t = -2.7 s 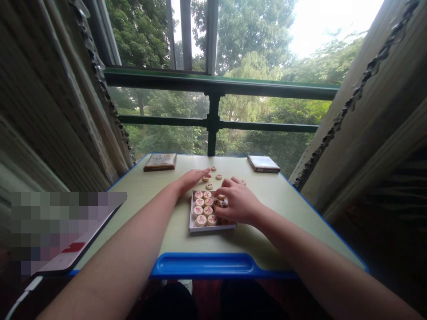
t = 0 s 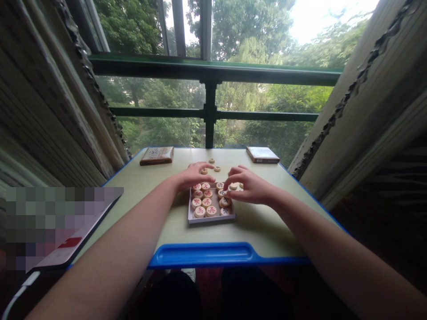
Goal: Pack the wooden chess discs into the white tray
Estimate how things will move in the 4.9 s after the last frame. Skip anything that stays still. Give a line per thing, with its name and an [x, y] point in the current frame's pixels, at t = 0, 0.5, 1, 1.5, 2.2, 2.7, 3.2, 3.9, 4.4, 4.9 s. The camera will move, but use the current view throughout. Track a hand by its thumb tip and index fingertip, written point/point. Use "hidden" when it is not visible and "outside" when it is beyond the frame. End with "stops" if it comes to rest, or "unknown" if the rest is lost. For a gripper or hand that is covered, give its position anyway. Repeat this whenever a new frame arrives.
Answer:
wooden chess disc: hidden [242, 197] [242, 197] [242, 197] [242, 197] [242, 197] [243, 199] [242, 202] [240, 203] [228, 208]
left hand: [215, 181]/[216, 169] [214, 175]/[215, 167] [211, 171]/[212, 168] stops
right hand: [227, 192]/[223, 190] [230, 183]/[224, 183] [245, 200]/[246, 196] [246, 198]/[239, 193] [231, 211]/[235, 216] [247, 184]/[243, 183] [245, 204]/[243, 196] [249, 212]/[240, 200] [244, 211]/[241, 201] [233, 219]/[229, 206]

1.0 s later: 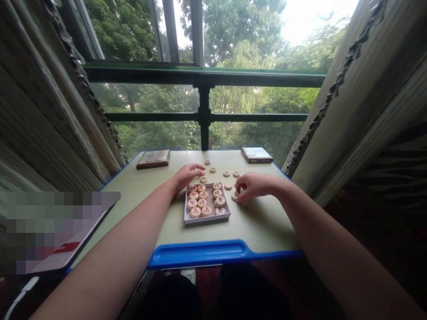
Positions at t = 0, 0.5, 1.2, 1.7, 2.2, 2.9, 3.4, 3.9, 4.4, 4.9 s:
wooden chess disc: [236, 196] [236, 196] [236, 196] [236, 196] [237, 199] [235, 202] [233, 203] [221, 208] stops
right hand: [237, 200]/[239, 196] [238, 198]/[232, 193] [223, 210]/[228, 215] [239, 184]/[236, 184] [238, 204]/[236, 196] [241, 211]/[234, 200] [237, 210]/[235, 201] [226, 218]/[222, 206] stops

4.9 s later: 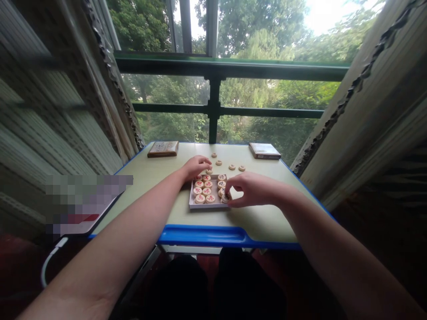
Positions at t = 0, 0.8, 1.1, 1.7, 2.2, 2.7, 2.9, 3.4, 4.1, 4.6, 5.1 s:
right hand: [231, 204]/[229, 197] [232, 203]/[229, 197] [230, 195]/[227, 192] [236, 168]/[232, 168] [221, 185]/[218, 184] [215, 195]/[219, 199] [214, 195]/[219, 199] [215, 188]/[217, 193] [206, 184]/[212, 189] [241, 165]/[236, 163] [244, 180]/[240, 178]

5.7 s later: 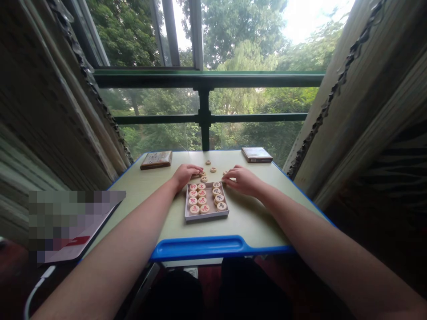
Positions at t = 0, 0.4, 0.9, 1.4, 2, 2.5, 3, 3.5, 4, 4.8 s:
wooden chess disc: [225, 180] [234, 181] stops
left hand: [201, 171]/[203, 171] [203, 172]/[204, 172] [203, 173]/[205, 172] [204, 171]/[206, 173] [204, 170]/[206, 172] [203, 167]/[205, 172] [200, 158]/[208, 171] stops
right hand: [225, 180]/[222, 181] [230, 173]/[227, 174] [236, 172]/[233, 171] [237, 172]/[233, 170] [234, 171]/[236, 171] [233, 173]/[233, 173] [231, 172]/[227, 166] [234, 173]/[227, 172] [237, 171]/[231, 172] [232, 174]/[227, 173]

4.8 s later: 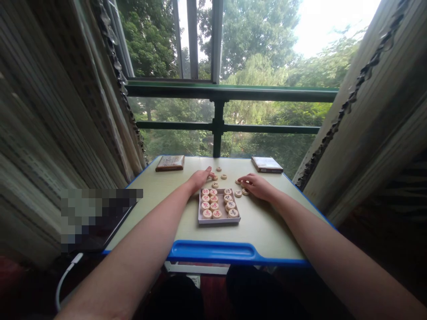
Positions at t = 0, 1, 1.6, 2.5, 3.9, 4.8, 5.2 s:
left hand: [211, 165]/[215, 177] [172, 182]/[173, 189] [183, 184]/[182, 190] [201, 170]/[200, 173] [215, 176]/[214, 172] stops
right hand: [242, 182]/[237, 181] [244, 183]/[240, 183] [243, 183]/[240, 184] [244, 190]/[238, 190] [238, 179]/[237, 177] [239, 182]/[238, 178] [243, 185]/[242, 181]

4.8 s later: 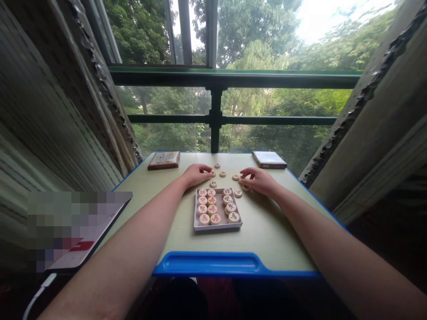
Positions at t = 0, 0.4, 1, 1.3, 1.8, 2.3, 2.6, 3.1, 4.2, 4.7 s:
wooden chess disc: [238, 193] [238, 193] [239, 192] [239, 191] [241, 192] [240, 192] [238, 193] [240, 192] [228, 201] [229, 191]
right hand: [240, 180]/[239, 175] [245, 183]/[244, 179] [241, 195]/[237, 190] [243, 194]/[235, 188] [245, 195]/[236, 188] [242, 194]/[235, 179] [239, 194]/[236, 189] [242, 198]/[238, 191] [233, 204]/[230, 198] [231, 191]/[230, 186]

